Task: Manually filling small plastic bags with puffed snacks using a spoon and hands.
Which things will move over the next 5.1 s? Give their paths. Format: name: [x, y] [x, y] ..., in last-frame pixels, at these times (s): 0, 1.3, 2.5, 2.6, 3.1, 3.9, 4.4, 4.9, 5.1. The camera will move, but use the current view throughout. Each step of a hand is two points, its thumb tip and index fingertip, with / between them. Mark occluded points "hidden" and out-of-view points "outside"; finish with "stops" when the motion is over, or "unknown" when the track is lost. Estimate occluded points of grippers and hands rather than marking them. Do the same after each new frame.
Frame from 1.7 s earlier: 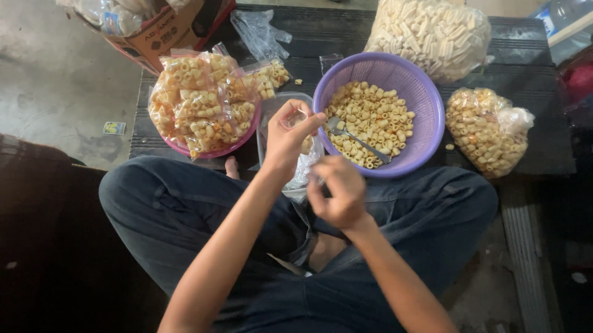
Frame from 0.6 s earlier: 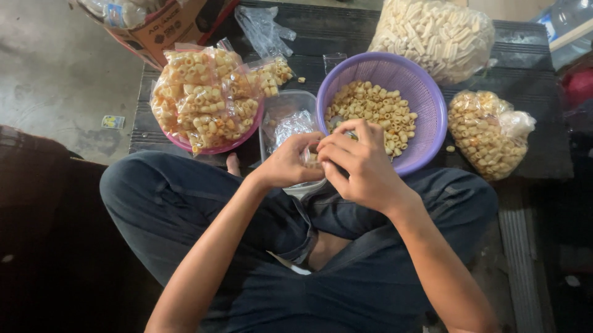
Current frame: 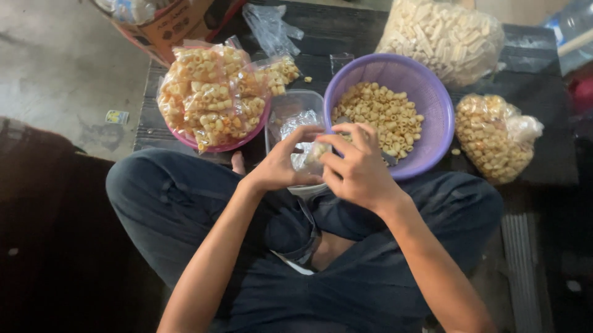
metal spoon: [386, 157] [363, 128] [370, 114] [372, 110] [397, 91] [364, 127] stops
small clear zip bag: [314, 154] [292, 148] [334, 117] [340, 113] [342, 111] [295, 115] [301, 139] stops
left hand: [323, 181]/[324, 127] [311, 148]/[306, 142] [334, 122]/[329, 116] [342, 118]/[335, 113] [375, 110]/[363, 103] [318, 114]/[306, 109] [313, 140]/[307, 135] stops
right hand: [325, 159]/[325, 162] [375, 135]/[370, 133] [388, 123]/[379, 119] [390, 119]/[381, 115] [411, 104]/[404, 99] [376, 133]/[370, 131] [371, 129]/[363, 127] [377, 131]/[369, 127] [378, 135]/[370, 129]

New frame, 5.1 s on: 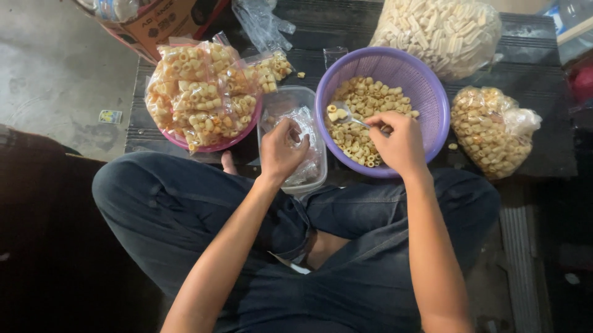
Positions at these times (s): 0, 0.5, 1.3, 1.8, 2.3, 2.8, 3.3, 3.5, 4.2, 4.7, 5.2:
metal spoon: [358, 121] [323, 127] [372, 109] [374, 112] [370, 121] [358, 120] [365, 122] [365, 134] [318, 141] [321, 144] [318, 146]
small clear zip bag: [295, 137] [296, 137] [294, 114] [296, 120] [291, 122] [291, 128] [298, 139] [299, 141] [303, 148] [303, 152] [306, 153]
left hand: [305, 137]/[298, 134] [317, 138]/[307, 130] [314, 112]/[303, 102] [309, 122]/[302, 109] [307, 123]/[296, 110] [308, 123]/[300, 119] [309, 136]/[303, 131] [310, 138]/[303, 132] [315, 152]/[308, 132] [317, 152]/[312, 138] [322, 154]/[315, 135]
right hand: [373, 131]/[365, 125] [346, 133]/[330, 130] [384, 122]/[377, 114] [385, 127]/[378, 118] [384, 129]/[378, 121] [368, 127]/[360, 124] [380, 135]/[370, 126] [382, 141]/[372, 134] [343, 144]/[340, 151] [345, 143]/[341, 148] [341, 149]/[335, 150]

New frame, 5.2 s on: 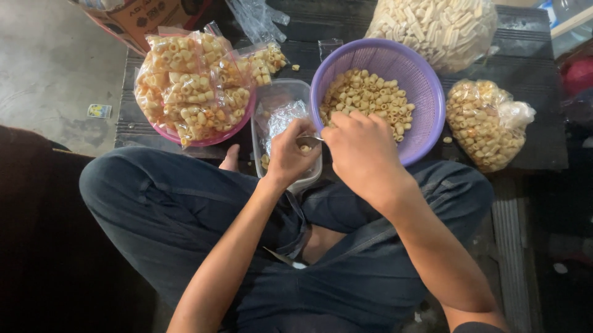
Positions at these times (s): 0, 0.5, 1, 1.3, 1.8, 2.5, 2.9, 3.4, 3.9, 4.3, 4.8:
metal spoon: [318, 138] [330, 127] [360, 113] [358, 112] [351, 109] [344, 124] [353, 108] [372, 111] [375, 115] [375, 118] [372, 123]
small clear zip bag: [305, 146] [300, 143] [293, 128] [291, 130] [293, 132] [298, 135] [296, 132] [295, 126] [296, 126] [297, 121] [294, 119]
left hand: [320, 147]/[314, 128] [319, 141]/[310, 126] [307, 130]/[295, 108] [305, 129]/[297, 123] [304, 135]/[293, 120] [311, 133]/[304, 121] [310, 130]/[302, 123] [310, 127]/[301, 113] [307, 129]/[296, 107] [309, 122]/[301, 102] [310, 120]/[298, 108]
right hand: [341, 141]/[334, 142] [365, 127]/[344, 130] [373, 115]/[368, 109] [372, 114]/[366, 112] [363, 116]/[356, 112] [361, 134]/[346, 130] [373, 121]/[359, 117] [386, 122]/[378, 117] [387, 125]/[381, 119] [387, 128]/[381, 121] [385, 130]/[379, 122]

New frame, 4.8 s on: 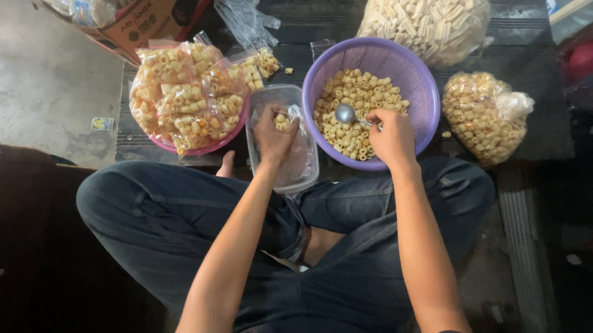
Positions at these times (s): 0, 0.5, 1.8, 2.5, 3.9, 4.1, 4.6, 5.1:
metal spoon: [361, 120] [342, 110] hidden hidden [349, 120] stops
small clear zip bag: [283, 121] [281, 122] [321, 120] [328, 124] [301, 159] [302, 159] [306, 164] [305, 166]
left hand: [298, 121]/[286, 110] [296, 122]/[283, 105] [341, 127]/[334, 104] [343, 125]/[338, 112] [311, 147]/[306, 146] [313, 148]/[306, 142] [305, 143]/[305, 146] [301, 145]/[304, 149]
right hand: [375, 127]/[368, 119] [336, 122]/[331, 113] [338, 115]/[333, 109] [345, 116]/[338, 113] [324, 152]/[326, 148] stops

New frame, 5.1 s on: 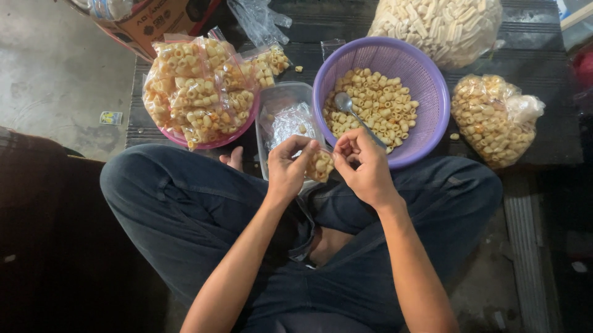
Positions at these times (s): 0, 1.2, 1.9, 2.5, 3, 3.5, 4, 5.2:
small clear zip bag: [319, 164] [325, 169] [323, 166] [298, 28] [309, 58] [300, 58] stops
left hand: [314, 143]/[316, 147] [326, 153]/[329, 151] [324, 150]/[328, 153] [291, 10]/[286, 11] [311, 69]/[315, 73] [315, 157]/[315, 141] [316, 151]/[318, 147] [307, 162]/[313, 144]
right hand: [334, 151]/[338, 146] [337, 155]/[340, 146] [331, 151]/[336, 145] [391, 122]/[402, 110] [390, 123]/[400, 109] [390, 121]/[396, 110] [389, 123]/[394, 112] [321, 156]/[318, 137]

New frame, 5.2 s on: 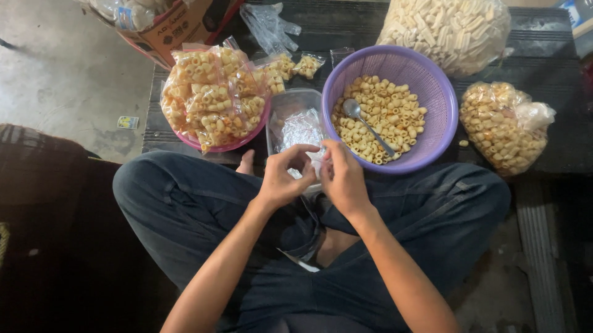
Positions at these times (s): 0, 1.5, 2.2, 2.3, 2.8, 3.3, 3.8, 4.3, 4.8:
metal spoon: [368, 127] [368, 127] [368, 127] [368, 127] [368, 127] [368, 127] [368, 127] [364, 126] [374, 116]
small clear zip bag: [316, 161] [338, 153] [314, 166] [314, 168] [310, 167] [306, 170] [303, 170] [296, 144] [297, 146]
left hand: [311, 168]/[317, 149] [285, 138]/[287, 125] [324, 183]/[322, 151] [324, 185]/[321, 155] [325, 185]/[316, 160] [324, 190]/[323, 164] [321, 185]/[320, 172] [317, 152]/[308, 136] [317, 150]/[307, 140]
right hand: [325, 162]/[322, 143] [337, 156]/[331, 155] [329, 167]/[321, 182] [328, 172]/[321, 187] [314, 179]/[312, 171] [314, 183]/[314, 189] [314, 178]/[308, 182] [372, 135]/[375, 135] [388, 123]/[384, 114]

